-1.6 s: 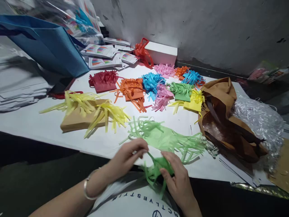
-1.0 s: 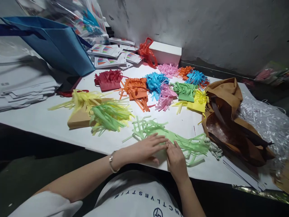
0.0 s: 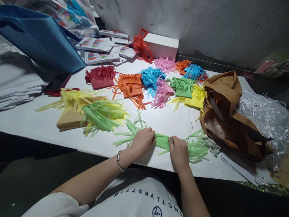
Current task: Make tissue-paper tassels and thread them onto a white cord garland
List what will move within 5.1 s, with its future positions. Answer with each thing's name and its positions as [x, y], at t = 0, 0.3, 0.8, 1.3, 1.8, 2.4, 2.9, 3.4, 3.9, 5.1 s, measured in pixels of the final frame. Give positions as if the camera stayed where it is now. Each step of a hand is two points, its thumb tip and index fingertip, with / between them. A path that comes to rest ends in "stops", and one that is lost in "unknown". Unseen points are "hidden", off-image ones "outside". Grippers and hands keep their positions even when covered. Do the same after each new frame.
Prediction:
green fringed tissue tassel: [162, 141] [165, 142] [164, 142] [164, 145] [163, 143] [163, 148] [162, 146] [161, 148] [166, 148] [171, 170]
left hand: [154, 136]/[152, 139] [155, 137]/[152, 138] [159, 145]/[160, 143] [157, 139]/[153, 141] [159, 143]/[158, 140] [154, 143]/[153, 145] [158, 145]/[158, 146] [159, 145]/[158, 147] [158, 142]/[157, 144] [172, 156]/[171, 161]
right hand: [170, 138]/[169, 141] [177, 142]/[175, 137] [164, 148]/[163, 145] [173, 145]/[173, 150] [166, 148]/[164, 148] [174, 149]/[174, 152] [165, 148]/[163, 149] [164, 149]/[163, 150] [173, 148]/[172, 151] [175, 161]/[172, 155]

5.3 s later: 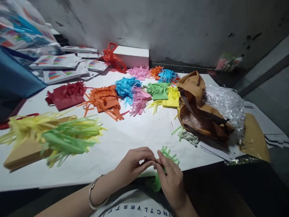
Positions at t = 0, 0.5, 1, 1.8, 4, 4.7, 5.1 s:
green fringed tissue tassel: [163, 167] [175, 169] [171, 165] [155, 180] [31, 139] stops
folded pink fringed tissue stack: [140, 100] [140, 100] [140, 100] [140, 100] [139, 103] [140, 158] [141, 159]
left hand: [154, 160]/[157, 162] [187, 131]/[189, 133] [194, 117]/[193, 120] [156, 161]/[154, 153] [150, 87]/[148, 86] [135, 141]/[142, 144] [138, 150]/[143, 152]
right hand: [159, 164]/[156, 153] [191, 158]/[185, 160] [188, 153]/[183, 155] [162, 166]/[158, 170] [151, 150]/[147, 147] [141, 148]/[138, 144] [141, 153]/[139, 153]

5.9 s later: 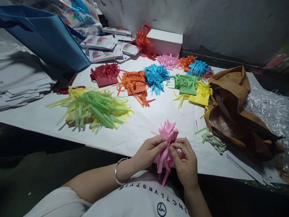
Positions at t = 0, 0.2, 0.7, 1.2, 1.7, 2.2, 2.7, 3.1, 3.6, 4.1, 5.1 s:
folded pink fringed tissue stack: [168, 148] [167, 149] [167, 149] [167, 148] [168, 143] [166, 154] [160, 163] [163, 154] [166, 111] [168, 80] [168, 80]
pink fringed tissue sheets: hidden hidden hidden hidden hidden hidden hidden hidden hidden [195, 147] [178, 154]
left hand: [169, 143]/[171, 149] [170, 144]/[170, 150] [169, 144]/[170, 150] [171, 146]/[173, 146] [167, 145]/[173, 144] [167, 145]/[178, 142] [172, 152]/[179, 149] [163, 136]/[166, 139] unknown
right hand: [171, 148]/[168, 149] [172, 147]/[169, 149] [172, 148]/[168, 150] [170, 149]/[168, 152] [173, 146]/[177, 138] [180, 144]/[179, 152] [179, 149]/[176, 157] [186, 145]/[182, 152] unknown

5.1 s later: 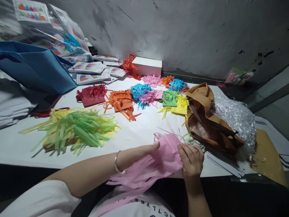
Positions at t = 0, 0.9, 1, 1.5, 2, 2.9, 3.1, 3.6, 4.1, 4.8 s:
pink fringed tissue sheets: [160, 160] [147, 144] [147, 144] [143, 141] [141, 143] [143, 148] [143, 148] [141, 158] stops
left hand: [163, 145]/[171, 165] [143, 160]/[148, 151] [147, 163]/[151, 159] [145, 159]/[150, 160] [147, 157]/[147, 160] [145, 160]/[148, 162] [145, 158]/[147, 159] [147, 144]/[145, 148] [149, 145]/[149, 146] [149, 153]/[151, 154]
right hand: [186, 155]/[178, 145] [165, 159]/[160, 151] [166, 160]/[161, 152] [159, 163]/[155, 156] [158, 161]/[157, 159] [159, 161]/[155, 161] [160, 160]/[154, 159] [165, 149]/[164, 150] [155, 156]/[153, 155] [156, 156]/[154, 154]

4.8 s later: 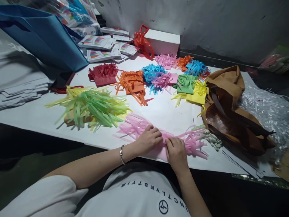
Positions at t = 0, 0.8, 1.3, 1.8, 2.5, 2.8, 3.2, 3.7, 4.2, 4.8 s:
pink tissue tassel: [164, 137] [164, 136] [162, 140] [164, 139] [161, 142] [162, 141] [160, 140] [162, 142] [165, 142] [168, 138]
left hand: [160, 140]/[162, 140] [158, 132]/[153, 134] [159, 137]/[158, 140] [154, 137]/[156, 138] [154, 140]/[154, 142] [154, 137]/[152, 138] [155, 137]/[156, 138] [156, 139]/[155, 142] [158, 138]/[157, 140] [164, 149]/[165, 149]
right hand: [167, 144]/[165, 141] [172, 137]/[170, 136] [166, 142]/[164, 143] [170, 138]/[172, 140] [170, 144]/[168, 145] [170, 140]/[171, 142] [163, 142]/[162, 144] [168, 145]/[165, 146] [171, 142]/[170, 144] [170, 139]/[166, 139]

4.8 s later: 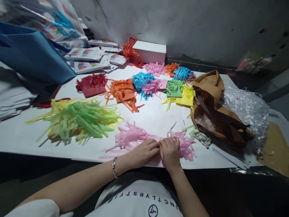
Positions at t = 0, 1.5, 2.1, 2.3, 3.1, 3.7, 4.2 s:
pink tissue tassel: [160, 142] [197, 173] [198, 164] [200, 164] [189, 164] [169, 167] [162, 166]
left hand: [157, 154]/[159, 153] [206, 161]/[198, 163] [204, 120]/[203, 123] [203, 117]/[204, 119] [193, 147]/[188, 142] [172, 150]/[171, 148] [167, 153]/[165, 152]
right hand: [162, 142]/[159, 143] [204, 167]/[205, 159] [214, 156]/[207, 157] [216, 157]/[208, 158] [197, 157]/[192, 160] [175, 155]/[171, 160] [167, 157]/[165, 156]

